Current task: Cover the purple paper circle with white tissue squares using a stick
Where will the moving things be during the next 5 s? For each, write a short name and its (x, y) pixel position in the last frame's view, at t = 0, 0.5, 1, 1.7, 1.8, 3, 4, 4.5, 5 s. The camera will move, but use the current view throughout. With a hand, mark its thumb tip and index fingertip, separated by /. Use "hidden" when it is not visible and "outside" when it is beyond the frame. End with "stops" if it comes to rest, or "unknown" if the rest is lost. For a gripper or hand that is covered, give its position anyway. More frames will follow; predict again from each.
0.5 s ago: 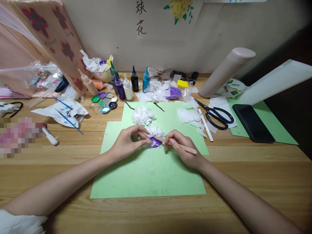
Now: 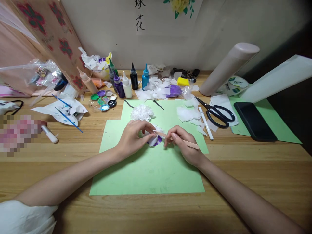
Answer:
wooden craft stick: (178, 140) (191, 156) (174, 149) (165, 123) (168, 128) (165, 128) (164, 126) (197, 118) (202, 120)
white tissue square: (153, 140) (154, 139) (153, 134) (148, 131) (148, 131) (150, 132) (151, 131) hidden hidden
left hand: (156, 135)/(154, 131) (156, 135)/(152, 132) (150, 127)/(149, 126) (143, 123)/(146, 125) (143, 123)/(146, 125) (148, 129)/(148, 128) (151, 134)/(150, 130) (148, 128)/(148, 127) (148, 129)/(149, 130)
right hand: (172, 134)/(169, 140) (188, 150)/(178, 156) (169, 143)/(164, 149) (157, 116)/(158, 129) (161, 119)/(161, 131) (159, 118)/(159, 132) (158, 118)/(160, 132) (186, 120)/(190, 119) (191, 117)/(194, 119)

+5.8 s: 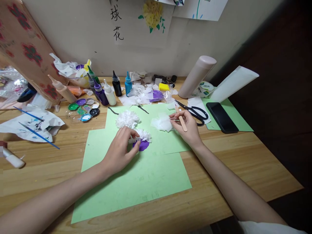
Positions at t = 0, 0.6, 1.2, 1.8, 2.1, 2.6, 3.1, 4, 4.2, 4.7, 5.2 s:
wooden craft stick: (181, 119) (179, 125) (163, 141) (166, 156) (161, 153) (160, 143) (153, 123) (158, 138) (178, 123) (172, 121) (152, 143)
white tissue square: hidden (167, 125) (142, 144) (141, 140) (141, 140) (140, 138) (138, 137) hidden hidden hidden hidden
left hand: (139, 141)/(138, 139) (135, 138)/(137, 139) (135, 138)/(137, 139) (134, 138)/(136, 138) (135, 138)/(137, 138) (132, 137)/(135, 138) (139, 158)/(144, 156) (141, 159)/(151, 150) (140, 158)/(151, 148) (138, 143)/(137, 137) (137, 136)/(132, 130)
right hand: (170, 121)/(176, 118) (171, 126)/(176, 125) (150, 145)/(159, 143) (163, 150)/(161, 162) (156, 148)/(157, 160) (152, 134)/(154, 150) (146, 113)/(150, 130) (147, 132)/(154, 147) (165, 120)/(169, 128) (164, 120)/(165, 120) (144, 143)/(144, 145)

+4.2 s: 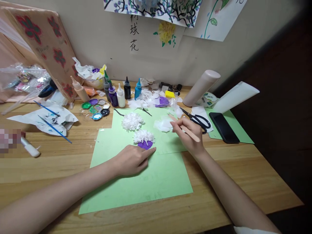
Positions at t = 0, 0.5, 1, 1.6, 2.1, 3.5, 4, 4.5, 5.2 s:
wooden craft stick: (184, 128) (178, 126) (158, 145) (180, 127) (178, 126) (164, 145) (168, 142) (170, 144) (172, 146)
white tissue square: hidden hidden hidden hidden (166, 125) (149, 149) (152, 151) stops
white tissue scrap: hidden hidden hidden hidden hidden (146, 137) (89, 62) (93, 65) hidden
left hand: (146, 159)/(156, 150) (145, 144)/(144, 139) (144, 138)/(140, 131) (142, 135)/(140, 131) (138, 133)/(139, 132) (143, 139)/(140, 143) (81, 58)/(84, 65) (84, 52)/(82, 53) (153, 149)/(146, 148)
right hand: (172, 125)/(175, 132) (171, 125)/(171, 124) (150, 144)/(151, 146) (172, 125)/(174, 127) (171, 129)/(173, 128) (155, 149)/(159, 147) (159, 143)/(163, 146) unknown

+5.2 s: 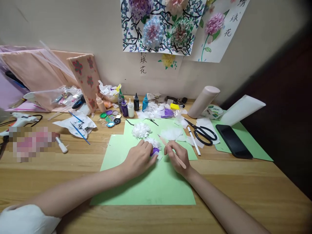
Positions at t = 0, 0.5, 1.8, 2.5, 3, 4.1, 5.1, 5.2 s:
wooden craft stick: (173, 152) (174, 150) (171, 162) (167, 154) (166, 149) (185, 136) (164, 134) (162, 133)
white tissue square: (160, 155) (158, 157) (154, 145) (152, 143) (150, 141) hidden hidden hidden
left hand: (156, 154)/(150, 153) (156, 153)/(154, 154) (150, 147)/(146, 148) (141, 135)/(139, 141) (141, 137)/(138, 142) (140, 135)/(137, 140) (142, 138)/(135, 142) (143, 139)/(136, 142)
right hand: (168, 146)/(167, 154) (171, 146)/(169, 153) (168, 156)/(166, 166) (162, 145)/(161, 157) (160, 140)/(162, 154) (176, 133)/(180, 134) (160, 127)/(158, 138) (159, 126)/(157, 137)

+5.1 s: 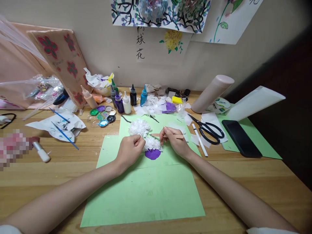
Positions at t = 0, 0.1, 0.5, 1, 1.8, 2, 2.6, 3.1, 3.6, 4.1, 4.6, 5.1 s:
wooden craft stick: (168, 135) (166, 134) (163, 125) (175, 128) (174, 133) (176, 133) (172, 132) (170, 131) (172, 127) (174, 128) (176, 125) (181, 122)
bunch of white tissue squares: (179, 130) (179, 130) hidden hidden (169, 130) (170, 131) (179, 127) stops
left hand: (141, 140)/(133, 146) (142, 141)/(135, 146) (143, 141)/(136, 148) (147, 128)/(146, 116) (146, 126)/(143, 118) stops
right hand: (163, 127)/(161, 140) (162, 126)/(159, 139) (159, 115)/(156, 129) (170, 119)/(168, 133) (174, 138)/(172, 136) (174, 137)/(173, 136) (171, 135)/(171, 134) (170, 134)/(169, 134) (171, 133)/(170, 128) (172, 132)/(172, 130) (173, 129)/(173, 127) (176, 125)/(178, 123)

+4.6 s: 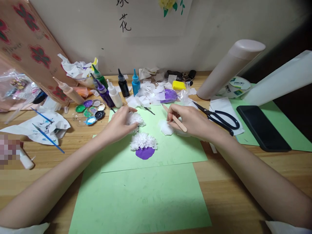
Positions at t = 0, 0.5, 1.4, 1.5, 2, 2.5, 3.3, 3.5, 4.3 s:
wooden craft stick: (175, 118) (181, 115) (145, 121) (145, 120) (159, 131) (157, 129) (151, 139) (150, 135) (176, 129)
white tissue square: hidden (171, 123) (133, 119) (133, 119) (136, 121) (135, 124) hidden hidden hidden
left hand: (139, 123)/(137, 113) (138, 123)/(137, 113) (138, 122)/(136, 113) (137, 123)/(136, 113) (136, 124)/(136, 113) (136, 114)/(136, 112) (135, 111)/(136, 113) (134, 111)/(135, 113) (135, 112)/(136, 106)
right hand: (171, 124)/(172, 121) (174, 119)/(177, 117) (139, 124)/(142, 121) (139, 124)/(142, 121) (152, 125)/(157, 138) (150, 122)/(154, 135) (139, 136)/(148, 142) (138, 134)/(147, 140) (171, 135)/(171, 132)

